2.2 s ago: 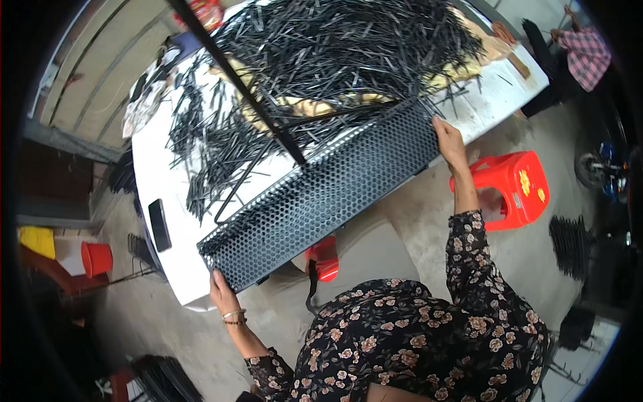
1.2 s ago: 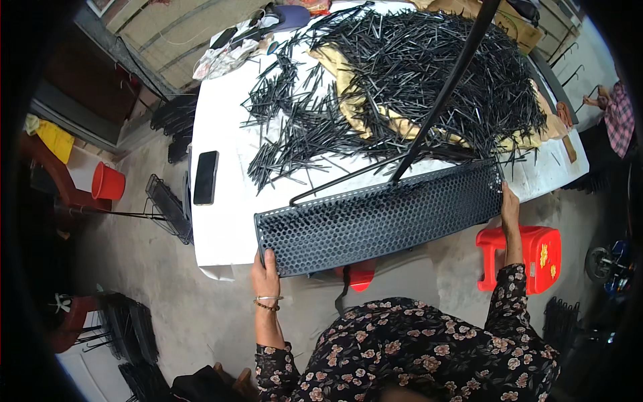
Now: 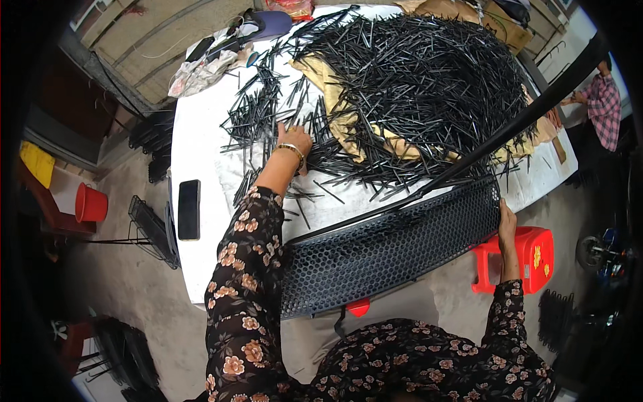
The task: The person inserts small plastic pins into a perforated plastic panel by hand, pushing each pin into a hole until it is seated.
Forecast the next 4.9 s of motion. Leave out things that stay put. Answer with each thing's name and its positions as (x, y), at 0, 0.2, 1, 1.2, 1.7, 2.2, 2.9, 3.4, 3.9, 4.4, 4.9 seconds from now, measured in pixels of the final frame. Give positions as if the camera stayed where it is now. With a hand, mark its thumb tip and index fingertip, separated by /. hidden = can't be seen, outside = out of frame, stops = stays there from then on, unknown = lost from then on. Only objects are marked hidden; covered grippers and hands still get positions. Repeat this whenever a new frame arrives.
black perforated panel with rod: (394, 250) (393, 252) (394, 242) (401, 242) (401, 235) (397, 234) (388, 256) (390, 255) (391, 258) (390, 240) (390, 240)
bundle of black plastic pins: hidden hidden hidden hidden hidden (264, 151) (244, 144) (257, 138) (257, 134) (271, 151) (260, 172)
left hand: (302, 175)/(304, 140) (305, 184)/(301, 154) (303, 196)/(297, 172) (299, 201)/(295, 167) (295, 191)/(292, 170) (276, 164)/(270, 158) (263, 143)/(254, 140) (272, 142)/(262, 135) (272, 131)/(266, 130) (283, 133)/(281, 139) (260, 171)/(250, 168)
right hand: (504, 200)/(495, 210) (505, 200)/(496, 209) (494, 199)/(488, 203) (496, 198)/(488, 203) (493, 198)/(486, 202) (491, 197)/(484, 202) (504, 200)/(495, 204) (503, 201)/(495, 204) (506, 202)/(499, 206) (455, 317)/(456, 313) (427, 335)/(425, 331)

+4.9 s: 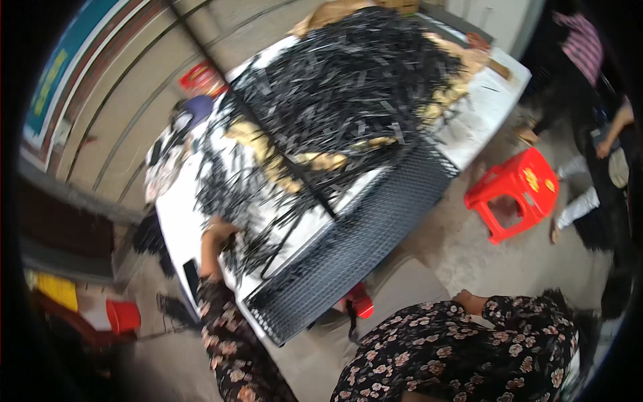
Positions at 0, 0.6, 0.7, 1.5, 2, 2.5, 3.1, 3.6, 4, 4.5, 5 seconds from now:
bundle of black plastic pins: (229, 239) (219, 292) (274, 310) (360, 305) (363, 298) (363, 297) (371, 293) stops
single black plastic pin: hidden hidden hidden (355, 271) (358, 193) (344, 213) hidden hidden hidden hidden hidden
single black plastic pin: hidden hidden hidden hidden hidden hidden hidden (370, 264) (370, 264) (363, 201) (349, 196)
left hand: (228, 239)/(221, 239) (228, 281)/(219, 263) (279, 297)/(268, 276) (368, 302)/(369, 284) (369, 287)/(373, 277) (369, 288)/(377, 281) (379, 284)/(386, 273) (378, 278)/(384, 270) (382, 281)/(387, 271) (381, 279)/(387, 268) (378, 281)/(385, 277)
right hand: (457, 307)/(455, 304) (440, 290)/(441, 289) (431, 274)/(430, 272) (352, 255)/(348, 260) (362, 192)/(359, 180) (351, 210)/(347, 205) (367, 260)/(361, 258) (373, 257)/(367, 250) (373, 257)/(367, 252) (374, 197)/(368, 192) (357, 191)/(351, 186)

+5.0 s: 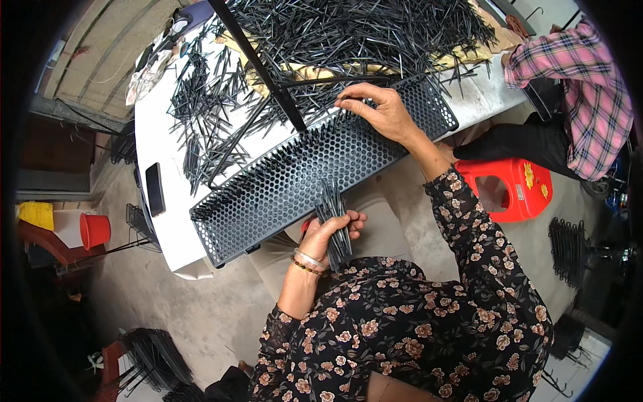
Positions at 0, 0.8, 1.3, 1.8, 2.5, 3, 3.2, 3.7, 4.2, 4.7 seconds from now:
black perforated panel with rod: (321, 167) (321, 167) (322, 169) (309, 161) (294, 147) stops
bundle of black plastic pins: (334, 224) (314, 223) (315, 221) (291, 213) (317, 192) (328, 201) (329, 203) (330, 197) (325, 191) (326, 189)
single black plastic pin: hidden hidden hidden hidden hidden hidden hidden (342, 176) (354, 135) hidden
left hand: (344, 217)/(352, 215) (326, 218)/(331, 217) (326, 219)/(331, 217) (304, 206)/(310, 205) (325, 180)/(333, 178) (341, 191)/(349, 186) (341, 195)/(349, 189) (342, 188)/(348, 181) (331, 175)/(340, 174) (337, 178)/(340, 176)
right hand: (346, 106)/(341, 99) (345, 119)/(340, 108) (437, 102)/(443, 96) (429, 109)/(443, 105) (413, 124)/(430, 108) (348, 172)/(345, 168) (342, 174)/(338, 174) (347, 159)/(342, 161) (367, 108)/(360, 106) (363, 140)/(358, 136)

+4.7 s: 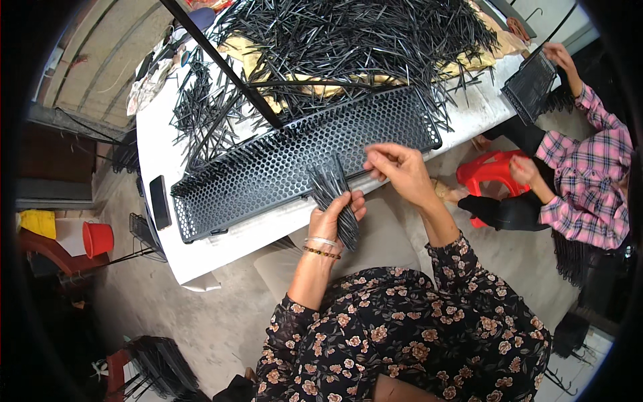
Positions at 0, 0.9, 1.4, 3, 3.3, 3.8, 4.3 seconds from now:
bundle of black plastic pins: (336, 204) (328, 206) (324, 224) (370, 206) (358, 209) (332, 212) (328, 207)
single black plastic pin: hidden hidden hidden (390, 182) (374, 181) (334, 113) (319, 111)
left hand: (346, 193)/(349, 191) (340, 199)/(341, 198) (338, 220)/(337, 218) (385, 202)/(387, 201) (371, 206)/(374, 205) (344, 204)/(351, 201) (338, 198)/(344, 194)
right hand: (371, 156)/(366, 150) (351, 202)/(347, 195) (354, 200)/(349, 192) (388, 181)/(384, 177) (378, 172)/(375, 165) (339, 110)/(340, 101) (325, 111)/(326, 101)

